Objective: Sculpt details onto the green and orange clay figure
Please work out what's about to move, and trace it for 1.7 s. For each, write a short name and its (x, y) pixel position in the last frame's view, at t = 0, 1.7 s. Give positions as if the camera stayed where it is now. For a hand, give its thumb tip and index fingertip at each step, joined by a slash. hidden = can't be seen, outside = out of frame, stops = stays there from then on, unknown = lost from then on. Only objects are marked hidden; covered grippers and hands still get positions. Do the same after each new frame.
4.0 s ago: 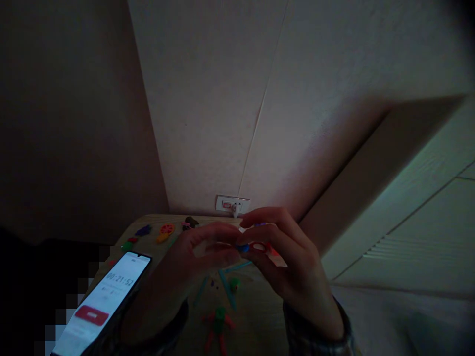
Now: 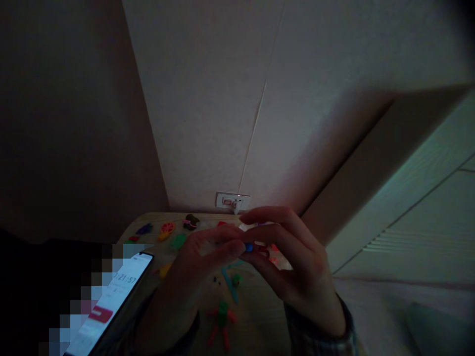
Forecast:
left hand: (245, 240)/(251, 249) (249, 244)/(263, 251)

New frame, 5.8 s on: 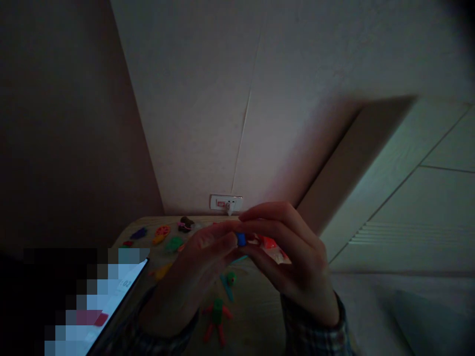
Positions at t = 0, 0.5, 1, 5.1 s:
small blue clay piece: (241, 239) (239, 248) (241, 243) (237, 262)
left hand: (244, 235)/(255, 237) (243, 240)/(252, 244) (244, 240)/(257, 246) (247, 261)/(244, 276)
right hand: (239, 243)/(230, 234) (235, 254)/(228, 238) (235, 253)/(229, 236) (232, 266)/(224, 259)

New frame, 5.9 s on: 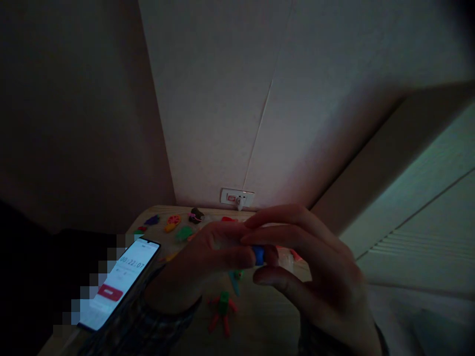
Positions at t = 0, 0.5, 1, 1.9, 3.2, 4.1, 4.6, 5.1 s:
small blue clay piece: (258, 255) (253, 248) (240, 270) (227, 292) (234, 286) (232, 292) (231, 295) (230, 300)
green and orange clay figure body: (223, 304) (223, 304) (223, 304) (223, 304) (230, 259) (226, 268) (224, 268) (223, 270)
left hand: (265, 256)/(261, 277) (257, 252)/(260, 261) unknown
right hand: (253, 273)/(243, 245) (266, 259)/(251, 236) (238, 276)/(234, 271) (230, 296)/(224, 290) (237, 284)/(232, 283) (234, 291)/(232, 291) (234, 294)/(231, 293) (231, 300)/(227, 298)

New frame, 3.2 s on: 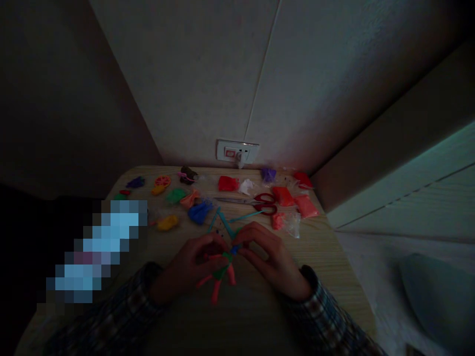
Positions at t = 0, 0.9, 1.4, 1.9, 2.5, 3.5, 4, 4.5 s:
small blue clay piece: (234, 251) (232, 257) (231, 260) (230, 265) (229, 266) (226, 250) (236, 252) (235, 253)
left hand: (232, 259)/(226, 257) (231, 274)/(226, 264) (230, 274)/(227, 266) (230, 278)/(226, 267) (230, 280)/(226, 270) (229, 263)/(227, 252) (236, 266)/(235, 255) (236, 267)/(236, 257)
right hand: (237, 250)/(231, 250) (234, 258)/(232, 256) (234, 261)/(230, 259) (231, 266)/(227, 264) (231, 273)/(224, 267) (244, 239)/(236, 227) (246, 239)/(240, 228) (242, 243)/(235, 233)

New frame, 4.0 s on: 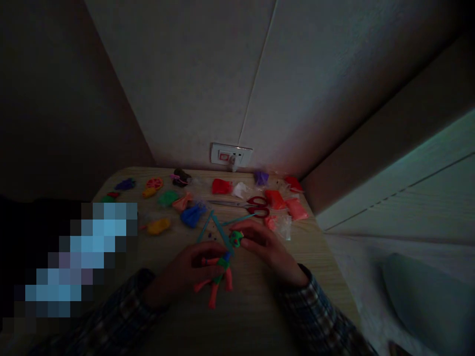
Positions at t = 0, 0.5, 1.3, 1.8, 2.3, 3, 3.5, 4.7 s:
small blue clay piece: (229, 255) (227, 257) (227, 256) (222, 253) (218, 256) (218, 251) stops
green and orange clay figure body: (220, 269) (220, 270) (219, 271) (217, 265) (214, 265) stops
green clay head: (235, 238) (232, 244) (230, 246) (236, 238) (230, 243) (212, 247) hidden (191, 231)
teal pointed sculpting tool: (204, 228) (204, 228) (204, 228) (204, 228) (204, 228) (204, 228) (204, 228) (224, 220)
left hand: (229, 269)/(228, 259) (229, 270)/(228, 261) (230, 270)/(234, 268) (224, 267)/(224, 257) (221, 268)/(226, 252) (212, 252)/(214, 240) unknown
right hand: (239, 242)/(233, 231) (235, 246)/(228, 236) (233, 247)/(228, 238) (241, 238)/(236, 231) (236, 243)/(232, 239) (217, 253)/(216, 241) (224, 211)/(216, 211) (240, 217)/(236, 224)

